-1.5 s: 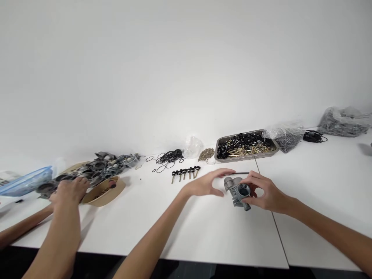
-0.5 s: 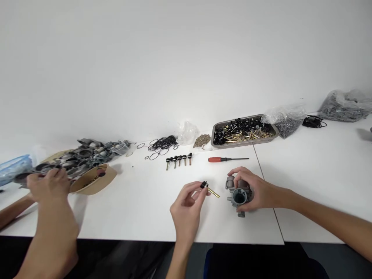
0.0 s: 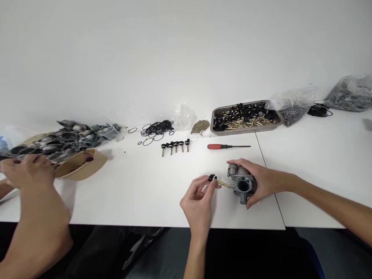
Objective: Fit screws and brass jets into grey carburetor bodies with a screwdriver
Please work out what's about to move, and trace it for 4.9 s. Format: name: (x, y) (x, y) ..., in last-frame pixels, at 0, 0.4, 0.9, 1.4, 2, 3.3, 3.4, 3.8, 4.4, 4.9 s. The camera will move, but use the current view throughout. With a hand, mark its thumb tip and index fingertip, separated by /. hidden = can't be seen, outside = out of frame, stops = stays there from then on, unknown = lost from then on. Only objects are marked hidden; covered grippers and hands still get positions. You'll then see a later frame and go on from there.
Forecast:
red-handled screwdriver: (224, 146) (224, 146) (224, 146) (224, 146) (224, 146) (212, 140) (202, 135) (178, 126) (180, 128) (176, 126)
brass shaft with black lever: (217, 181) (218, 184) (232, 187) stops
left hand: (216, 178)/(210, 180) (218, 183)/(213, 186) (226, 187)/(227, 185) (226, 188)/(225, 186) (227, 185)/(225, 183) (212, 141)/(210, 139) (200, 130)/(198, 131) (175, 118)/(174, 123) (177, 119)/(176, 124) (169, 116)/(169, 123)
right hand: (246, 209)/(226, 162) (246, 209)/(226, 162) (245, 209)/(224, 164) (246, 210)/(225, 164) (246, 210)/(225, 163) (250, 214)/(227, 163) (248, 201)/(230, 159) (255, 116)/(254, 116) (241, 128)/(241, 129) (233, 122)/(235, 123)

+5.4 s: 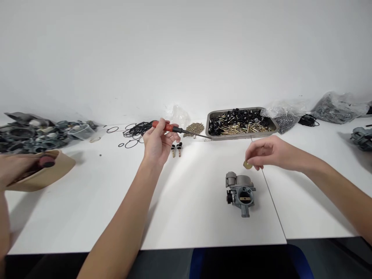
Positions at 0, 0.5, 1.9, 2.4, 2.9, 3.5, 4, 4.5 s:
red-handled screwdriver: (177, 129) (184, 132) (192, 135) (201, 140) (204, 140) (204, 141) (222, 126) (227, 143)
round brass disc: (248, 164) (247, 189) (245, 196) stops
small screw: (211, 139) (216, 143) (225, 152) (234, 162) (236, 162) (239, 158) (245, 157) (244, 176)
left hand: (164, 114)/(169, 125) (172, 115)/(176, 126) (180, 117)/(184, 127) (190, 121)/(193, 130) (195, 123)/(196, 132) (192, 122)/(195, 132) (234, 121)/(226, 119) (231, 132)/(230, 136)
right hand: (247, 164)/(247, 163) (244, 189)/(240, 190) (238, 179)/(237, 173) (232, 168)/(230, 162) (234, 162)/(238, 162) (234, 163)/(240, 161) (240, 164)/(244, 160) (248, 222)/(218, 187)

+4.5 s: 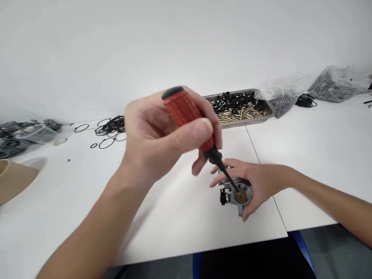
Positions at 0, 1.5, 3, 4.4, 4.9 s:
grey carburetor body: (238, 191) (236, 174) (232, 182) stops
red-handled screwdriver: (206, 144) hidden (229, 141) (243, 136) (238, 140)
right hand: (247, 223)/(211, 188) (234, 173)/(218, 156) (250, 124)/(241, 112) unknown

